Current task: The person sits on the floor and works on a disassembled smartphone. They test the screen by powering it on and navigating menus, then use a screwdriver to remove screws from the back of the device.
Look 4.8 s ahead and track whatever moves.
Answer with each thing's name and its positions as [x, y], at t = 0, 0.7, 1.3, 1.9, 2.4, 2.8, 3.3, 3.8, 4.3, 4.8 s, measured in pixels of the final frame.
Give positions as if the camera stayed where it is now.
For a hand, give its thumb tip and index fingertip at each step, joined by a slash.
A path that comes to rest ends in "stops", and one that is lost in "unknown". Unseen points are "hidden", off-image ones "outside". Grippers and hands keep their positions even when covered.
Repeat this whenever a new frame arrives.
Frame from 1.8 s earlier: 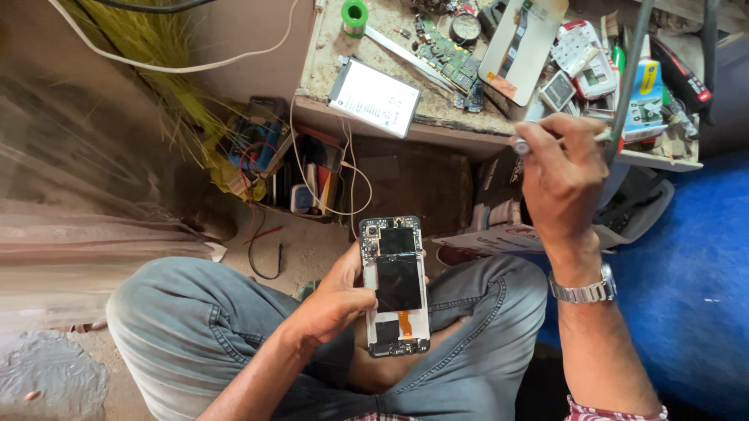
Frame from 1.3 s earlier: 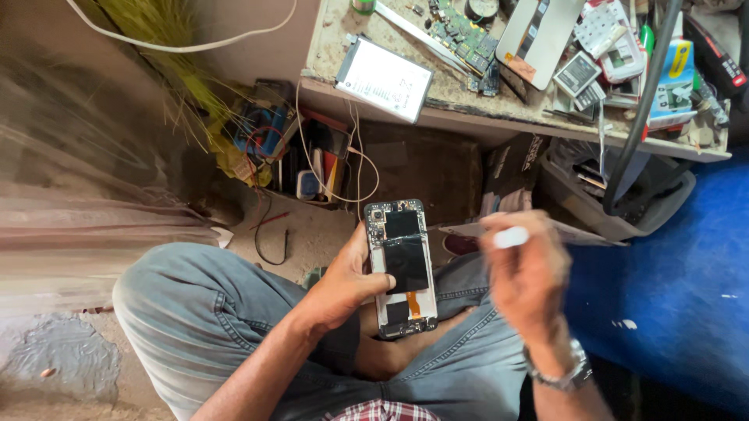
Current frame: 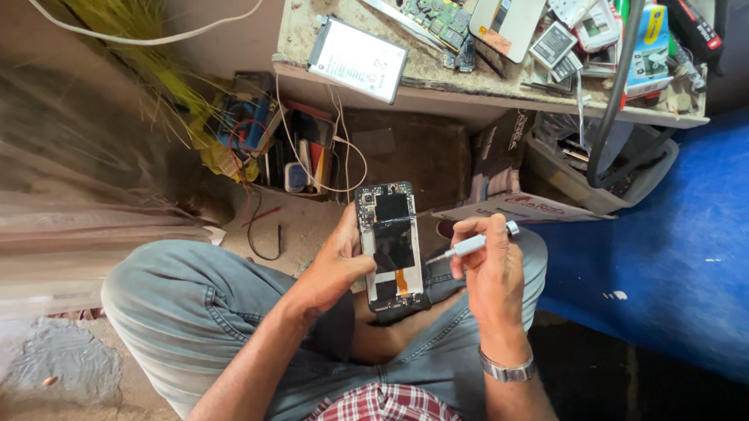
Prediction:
disassembled smartphone: [392, 248] [393, 252] [391, 251] [393, 244] [392, 263] [383, 263] [382, 265] [384, 265] [377, 260] [375, 255]
silver precision screwdriver: [470, 244] [446, 233] [440, 236] [444, 233] [434, 218] [458, 236] [440, 236] [438, 238] [418, 240] [412, 238]
left hand: [373, 264]/[382, 196] [371, 266]/[383, 193] [374, 272]/[383, 192] [382, 272]/[390, 196] [390, 241]/[401, 230] [379, 227]/[388, 228] [381, 228]/[383, 237] [383, 230]/[385, 236] [379, 228]/[372, 236] [374, 221]/[371, 231]
right hand: [501, 221]/[462, 227] [466, 218]/[439, 227] [440, 236]/[432, 226] [448, 225]/[436, 225] [449, 214]/[434, 210] [462, 232]/[464, 217] [427, 243]/[465, 212] [420, 244]/[455, 215] [411, 251]/[425, 238] [407, 250]/[407, 232]

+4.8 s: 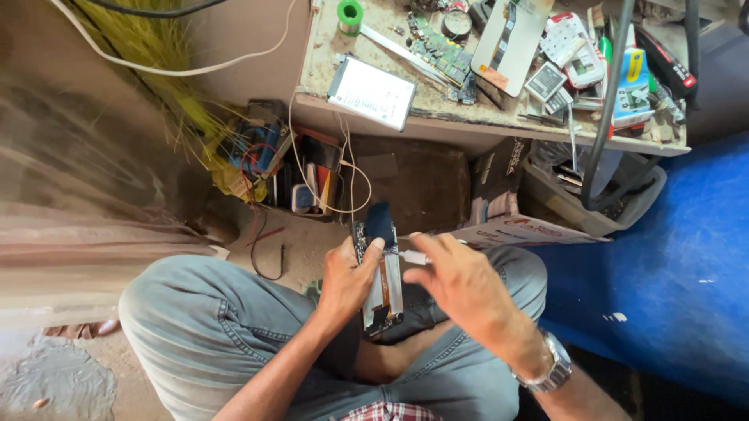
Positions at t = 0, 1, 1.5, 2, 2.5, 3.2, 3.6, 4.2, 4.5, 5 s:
silver precision screwdriver: [415, 257] [415, 253] [413, 252] [442, 228] [419, 67] [425, 116] [429, 144] [419, 263] [408, 260] [404, 261]
left hand: [379, 242]/[375, 251] [377, 239]/[376, 246] [378, 240]/[377, 245] [373, 237]/[377, 237] [374, 238]/[377, 241] [374, 237]/[377, 242] [370, 256]/[375, 221] [371, 239]/[379, 227] [372, 239]/[376, 229] [381, 248]/[378, 231]
right hand: [411, 269]/[411, 252] [417, 268]/[410, 242] [416, 264]/[409, 249] [444, 234]/[446, 217] [410, 75]/[419, 56] [411, 80]/[375, 47] [431, 158]/[421, 135] [400, 268]/[402, 257] [391, 258]/[392, 246] [395, 261]/[395, 250]

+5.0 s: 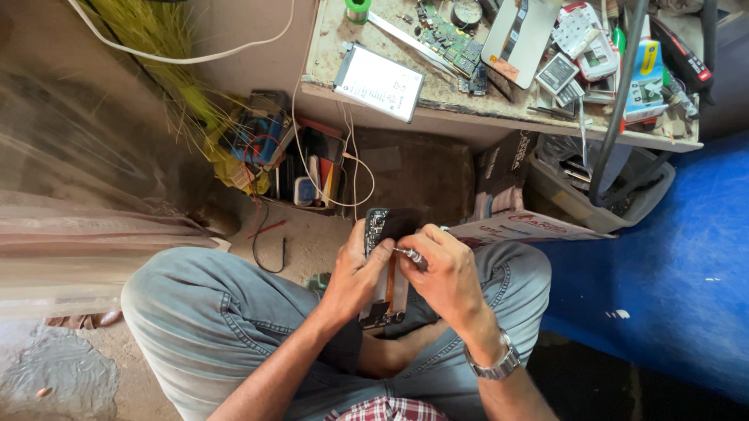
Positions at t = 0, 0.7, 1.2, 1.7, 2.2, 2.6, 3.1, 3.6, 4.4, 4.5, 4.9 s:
silver precision screwdriver: [412, 255] [410, 252] [411, 253] [407, 261] [434, 237] [428, 243] [429, 243] [427, 254] [430, 258] [430, 256] [447, 221]
left hand: [388, 241]/[385, 224] [387, 242]/[384, 226] [389, 244]/[388, 229] [392, 243]/[393, 227] [398, 254]/[393, 224] [396, 257]/[392, 224] [394, 259]/[389, 221] [396, 258]/[394, 222] [386, 253]/[395, 222] stops
right hand: [402, 255]/[403, 243] [400, 253]/[406, 243] [402, 253]/[408, 244] [403, 261]/[407, 253] [413, 254]/[416, 208] [418, 255]/[412, 209] [410, 261]/[417, 207] [403, 257]/[421, 214] [417, 254]/[425, 217] [417, 253]/[425, 216] [440, 253]/[443, 208]

